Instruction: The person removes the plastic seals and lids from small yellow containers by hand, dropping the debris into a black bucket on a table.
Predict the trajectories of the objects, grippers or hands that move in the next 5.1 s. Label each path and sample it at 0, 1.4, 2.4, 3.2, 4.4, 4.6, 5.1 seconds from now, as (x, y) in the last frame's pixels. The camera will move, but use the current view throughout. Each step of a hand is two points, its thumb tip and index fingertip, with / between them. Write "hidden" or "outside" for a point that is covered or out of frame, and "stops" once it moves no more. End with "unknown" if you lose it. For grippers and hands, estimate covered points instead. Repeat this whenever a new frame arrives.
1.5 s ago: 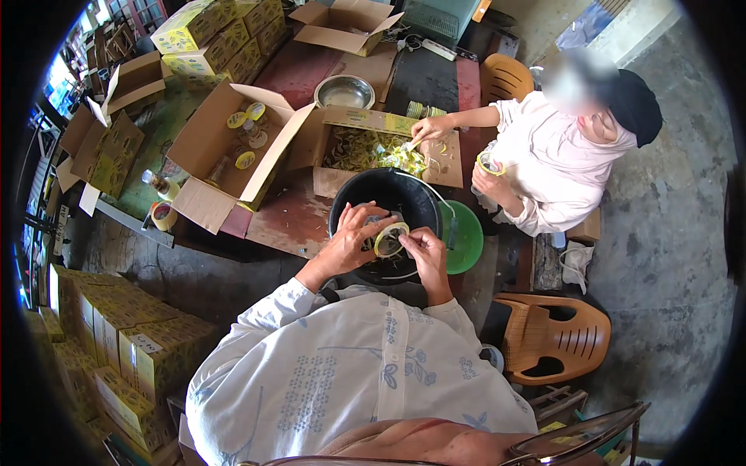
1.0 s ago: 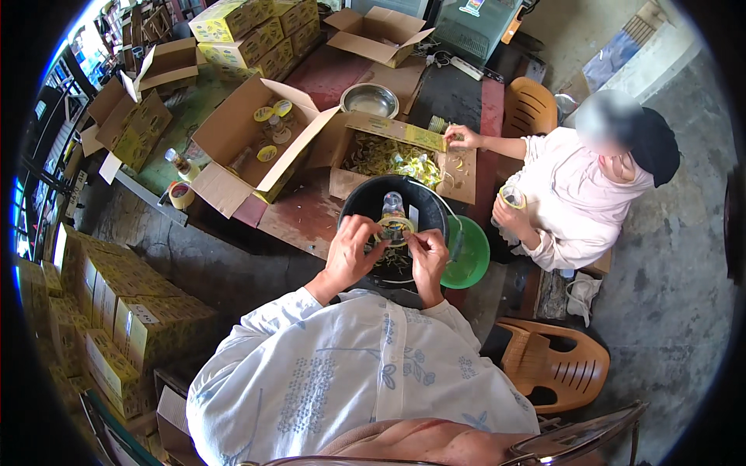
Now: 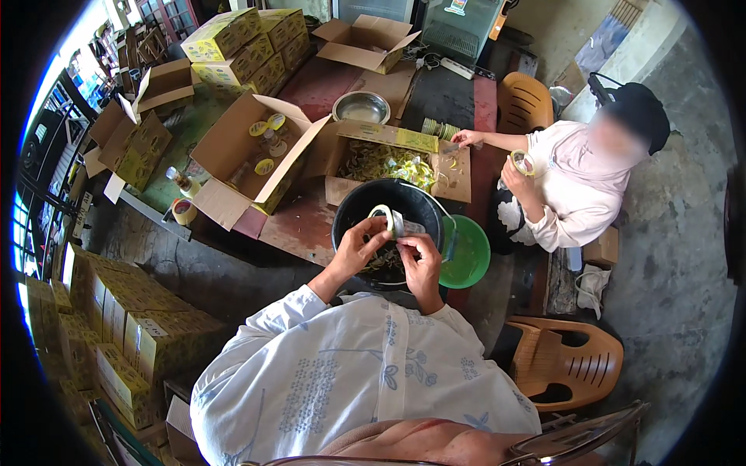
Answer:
clear plastic cup with yellow seal remnants: (394, 225) (382, 237) (385, 233) (382, 230) (380, 222) (379, 223) (384, 230)
right hand: (400, 245)/(402, 239) (398, 246)/(397, 236) (410, 236)/(413, 229) (402, 242)/(404, 233) (397, 237)/(400, 230) (395, 240)/(397, 234) (402, 239)/(405, 234)

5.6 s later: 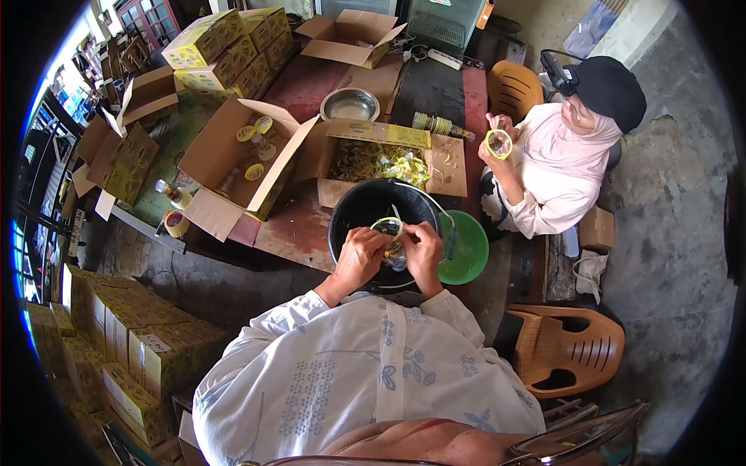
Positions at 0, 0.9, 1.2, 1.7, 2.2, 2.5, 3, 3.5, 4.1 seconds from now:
clear plastic cup with yellow seal remnants: (390, 240) (380, 235) (381, 238) (383, 245) (375, 229) (376, 231) (386, 238) (379, 232) (378, 227)
small metal cutter blade: (396, 216) (390, 229) (392, 225) (391, 216) (390, 219) (386, 232) (401, 215) (393, 233) (399, 232)
left hand: (385, 247)/(390, 240) (377, 238)/(378, 234) (374, 237)/(376, 232) (373, 241)/(377, 237) (372, 235)/(371, 227) (375, 233)/(374, 227) (387, 246)/(389, 240) (379, 240)/(381, 234) (377, 248)/(381, 238)
right hand: (403, 231)/(405, 227) (394, 236)/(396, 234) (395, 234)/(397, 231) (395, 229)/(397, 226) (397, 237)/(398, 231) (390, 243)/(393, 241) (406, 228)/(407, 225) (397, 238)/(399, 234) (409, 244)/(408, 237)

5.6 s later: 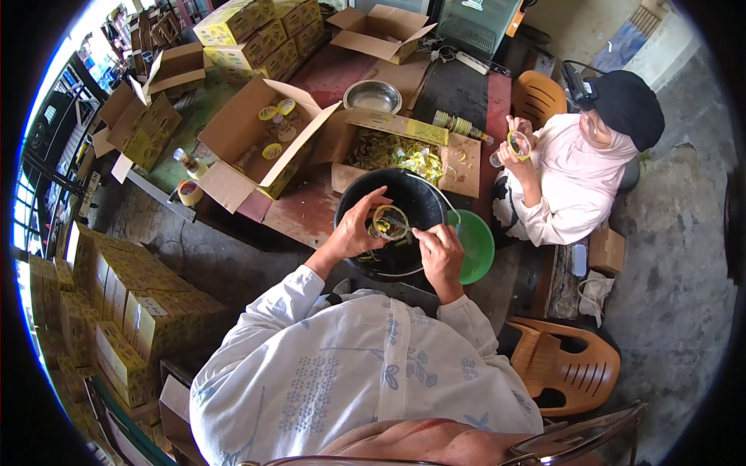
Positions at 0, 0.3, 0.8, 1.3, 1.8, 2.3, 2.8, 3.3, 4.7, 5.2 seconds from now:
clear plastic cup with yellow seal remnants: (387, 225) (388, 232) (391, 228) (391, 231) (385, 243) (386, 234) (375, 215) (380, 233) (179, 158) (193, 165)
small metal cutter blade: (407, 228) (407, 233) (407, 241) (407, 239) (429, 215) (428, 209) (414, 211) (443, 234) (378, 198) (381, 216)
left hand: (384, 242)/(385, 188) (386, 247)/(387, 192) (391, 242)/(390, 193) (390, 243)/(390, 208) (392, 238)/(384, 203) (390, 207)/(388, 206) (381, 186)/(391, 208) (404, 240)/(389, 217) (185, 161)/(181, 156) (196, 173)/(198, 165)
right hand: (420, 238)/(415, 231) (423, 238)/(417, 233) (418, 256)/(415, 249) (421, 250)/(416, 245) (435, 227)/(438, 222) (431, 224)/(435, 220) (411, 227)/(416, 224) (439, 250)/(445, 247) (374, 214)/(380, 210) (376, 231)/(381, 228)

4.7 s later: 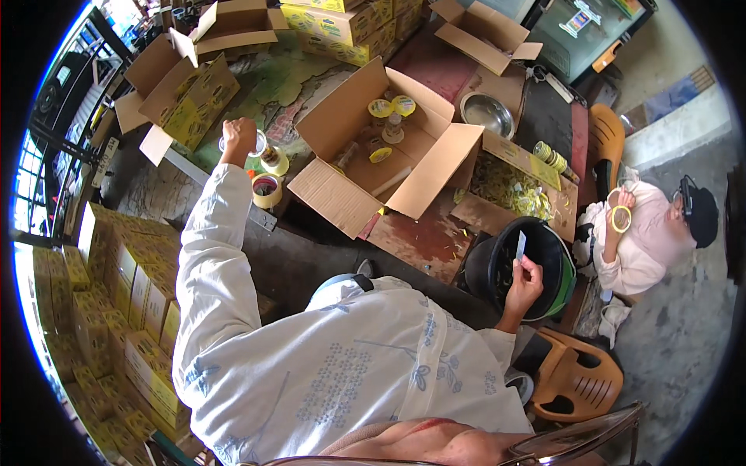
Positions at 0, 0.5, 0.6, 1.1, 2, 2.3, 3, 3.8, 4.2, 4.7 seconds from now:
clear plastic cup with yellow seal remnants: (246, 143) (258, 151) stops
plastic cup with yellow lemon lid: (345, 156) (345, 156) (345, 156) (345, 156) (349, 149) (351, 149) (515, 253) (523, 275) (517, 277) (515, 278)
small metal cutter blade: (521, 246) (519, 263) (521, 263) (519, 256) (523, 293) (527, 292) (545, 281) (545, 289) (532, 286) (528, 286)
left hand: (252, 148)/(247, 141) (263, 161)/(264, 151) (268, 160)/(270, 150) (278, 147)/(276, 141) (348, 170)/(344, 148) (359, 151)/(345, 141) (519, 231)/(526, 228) (511, 285)/(522, 255) (512, 291)/(522, 267) (513, 291)/(518, 265)
right hand: (515, 261)/(521, 258) (514, 277)/(519, 274) (514, 278)/(520, 275) (515, 271)/(519, 268) (515, 305)/(521, 304) (520, 304)/(525, 303) (537, 294)/(542, 291) (546, 301)/(550, 298) (536, 297)/(539, 293) (530, 297)/(533, 290)

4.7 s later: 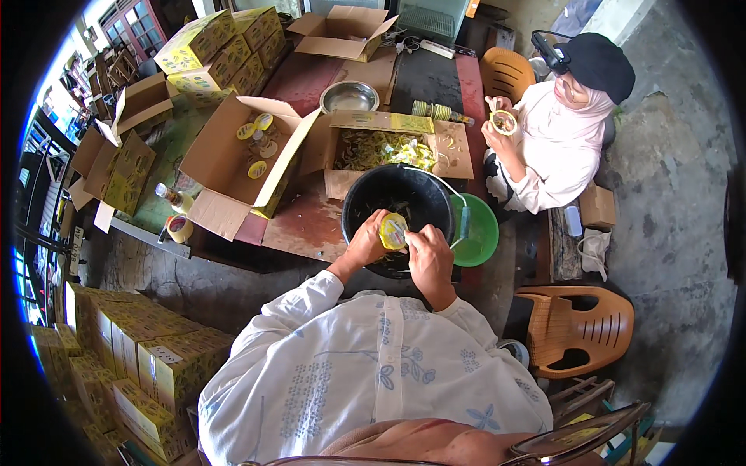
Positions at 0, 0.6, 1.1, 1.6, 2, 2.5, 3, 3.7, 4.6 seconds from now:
small metal cutter blade: (400, 233) (396, 233) (396, 237) (418, 230) (407, 231) (394, 228) (391, 227) (417, 223) (421, 236)
right hand: (409, 244)/(407, 235) (408, 242)/(405, 235) (407, 247)/(407, 242) (435, 236)/(432, 234) (418, 238)/(415, 232) (405, 236)/(402, 228) (398, 237)/(399, 226) (435, 229)/(431, 226) (436, 245)/(436, 242)

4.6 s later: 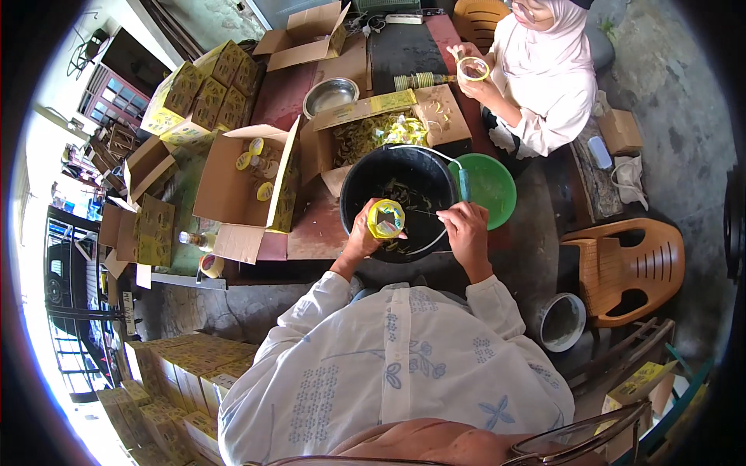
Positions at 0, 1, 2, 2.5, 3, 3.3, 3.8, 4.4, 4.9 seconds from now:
left hand: (405, 236)/(391, 208) (405, 234)/(390, 206) (407, 235)/(391, 207) (407, 236)/(393, 209) (407, 236)/(392, 208) (409, 227)/(391, 201) (399, 194)/(396, 202) (398, 208)/(387, 202) (380, 233)/(384, 209)
right hand: (443, 219)/(441, 215) (442, 217)/(441, 214) (425, 217)/(423, 215) (425, 217)/(424, 216) (425, 217)/(423, 215) (424, 217)/(423, 215) (430, 212)/(427, 200) stops

